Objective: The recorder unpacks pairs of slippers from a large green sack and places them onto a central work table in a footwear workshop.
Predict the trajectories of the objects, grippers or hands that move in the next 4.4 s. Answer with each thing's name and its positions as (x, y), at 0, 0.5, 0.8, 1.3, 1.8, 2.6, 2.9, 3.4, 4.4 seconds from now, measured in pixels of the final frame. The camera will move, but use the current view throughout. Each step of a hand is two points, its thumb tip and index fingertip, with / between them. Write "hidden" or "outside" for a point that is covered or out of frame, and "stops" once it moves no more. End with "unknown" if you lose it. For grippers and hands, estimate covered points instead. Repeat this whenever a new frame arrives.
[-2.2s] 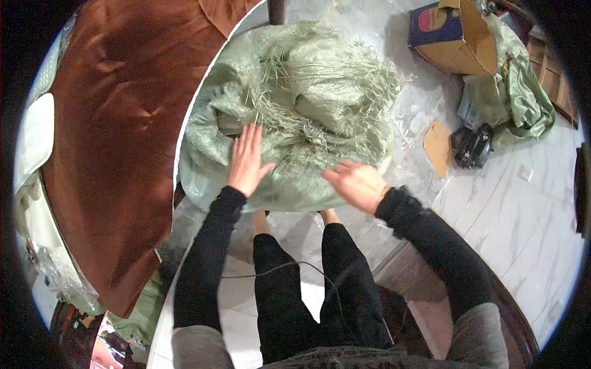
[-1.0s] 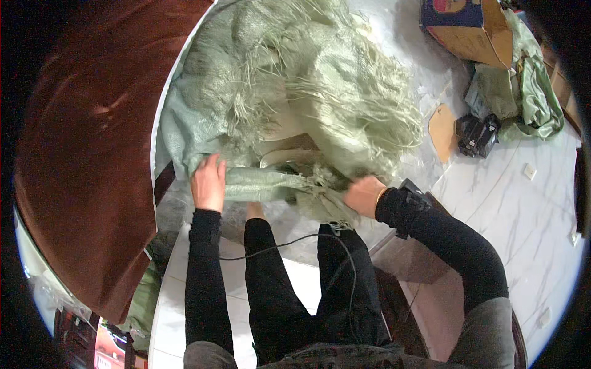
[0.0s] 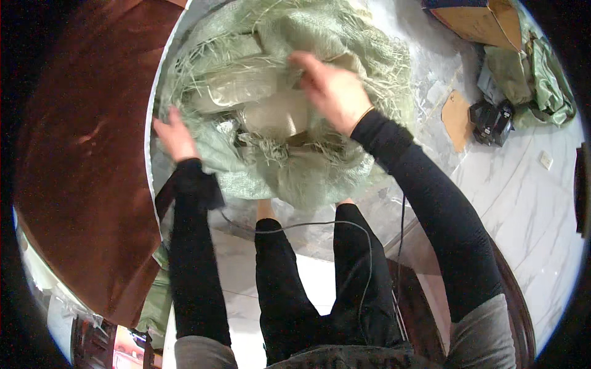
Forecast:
large green woven sack: (288, 103) (285, 96) (292, 95) (292, 92) (282, 103) stops
bunch of bagged white slippers: (263, 103) (263, 103) (263, 103) (263, 103) (260, 104) (263, 136) (282, 235) hidden hidden
left hand: (176, 106)/(158, 111) (224, 106)/(232, 106) (211, 127)/(223, 121) (279, 133)/(284, 130) (255, 108)/(257, 106) (264, 141)/(263, 135) (276, 225)/(274, 214) outside unknown
right hand: (304, 93)/(293, 66) (323, 50)/(329, 18) (309, 110)/(298, 79) (316, 196)/(315, 195) (276, 95)/(256, 73) (312, 104)/(294, 89) (339, 186)/(322, 160) unknown

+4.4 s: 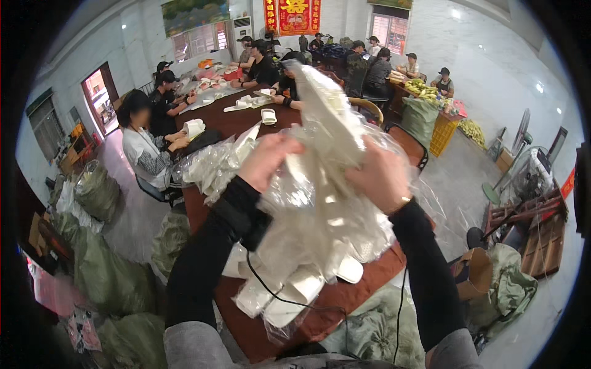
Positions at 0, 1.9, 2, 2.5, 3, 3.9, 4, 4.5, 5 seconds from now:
large green woven sack: (379, 330) (390, 337) (384, 340) (381, 336) (367, 345) (384, 339) (389, 339) (389, 336) (397, 336)
left hand: (298, 146)/(302, 149) (379, 347)/(392, 334) (355, 368)/(357, 365) (373, 364)/(375, 362) (288, 348)/(287, 346) (373, 342)/(374, 343) (386, 325)/(386, 326) (389, 316)/(384, 315) outside
right hand: (353, 167)/(365, 152) outside/(385, 366) outside outside (381, 363)/(393, 358) (371, 362)/(374, 358) (392, 352)/(393, 348) (405, 362)/(404, 362) (418, 332)/(419, 333)

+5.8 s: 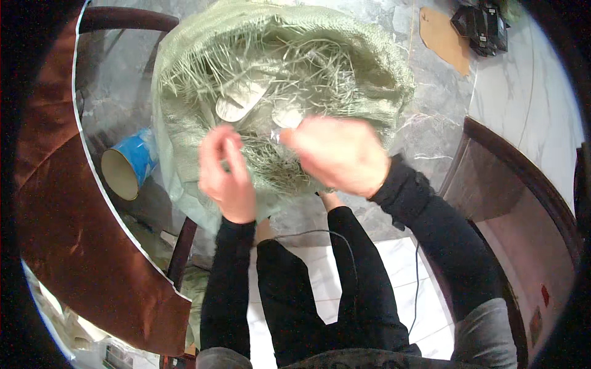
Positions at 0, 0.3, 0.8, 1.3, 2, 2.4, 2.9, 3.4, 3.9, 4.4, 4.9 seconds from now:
large green woven sack: (277, 101) (288, 100) (274, 101) (281, 104) (278, 107) (271, 110) (231, 119) (261, 85) stops
bunch of bagged white slippers: (268, 106) (268, 106) (268, 106) (295, 119) (294, 124) (284, 124) (242, 269) hidden hidden hidden hidden
left hand: (231, 131)/(220, 112) (260, 125)/(246, 108) (279, 107)/(264, 76) (296, 125)/(264, 115) (287, 122)/(279, 112) (293, 115)/(275, 104) (282, 225)/(239, 196) outside unknown
right hand: (315, 130)/(304, 118) (351, 34)/(359, 26) (327, 101)/(316, 88) (356, 128)/(353, 123) (354, 129)/(351, 123) (356, 143)/(352, 136) (377, 212)/(369, 196) outside/(221, 333) unknown

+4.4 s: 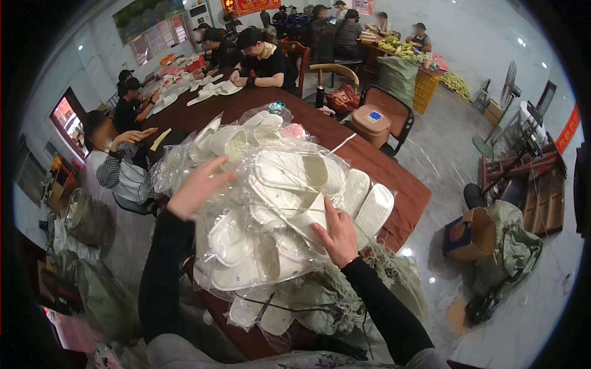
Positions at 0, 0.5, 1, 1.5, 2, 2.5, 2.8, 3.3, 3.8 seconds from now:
large green woven sack: (356, 300) (356, 300) (356, 300) (356, 300) (356, 300) (350, 302) (339, 296) (336, 293) (367, 313)
bunch of bagged white slippers: (291, 189) (277, 189) (268, 195) (286, 194) (301, 200) (305, 216) stops
bagged pair of white slippers: hidden (222, 219) (213, 185) (207, 189) (207, 189) (241, 199) (213, 190) (233, 181) (238, 179)
left hand: (237, 177)/(234, 168) (265, 254)/(277, 244) (197, 164)/(198, 157) (252, 217)/(246, 188) (264, 215)/(279, 204) (200, 175)/(210, 167) (149, 167)/(149, 153) (219, 197)/(223, 183) (195, 177)/(188, 162)
right hand: (314, 226)/(329, 200) (295, 216)/(306, 195) (285, 212)/(287, 186) (298, 210)/(292, 188) (332, 253)/(332, 257) (387, 185)/(380, 191) (345, 202)/(338, 205) (382, 187)/(374, 194) (407, 304)/(400, 299)

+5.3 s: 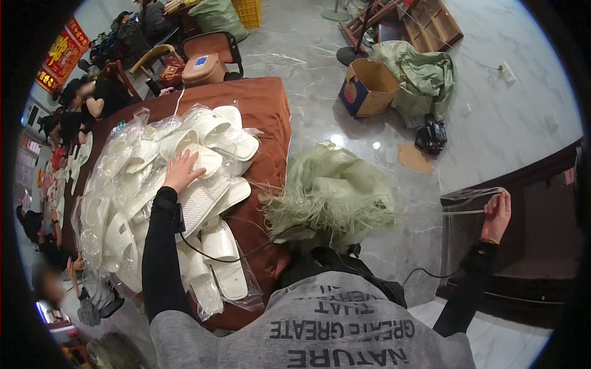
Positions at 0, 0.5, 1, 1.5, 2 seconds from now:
large green woven sack: (332, 198) (351, 204) stops
left hand: (207, 174)/(197, 154) (202, 170)/(192, 152) (209, 202)/(200, 183) (316, 311)/(309, 305) (369, 275)/(367, 275)
right hand: (507, 197)/(505, 192) (502, 211)/(499, 208) (390, 224)/(391, 220) (447, 277)/(446, 281) (471, 241)/(468, 240)

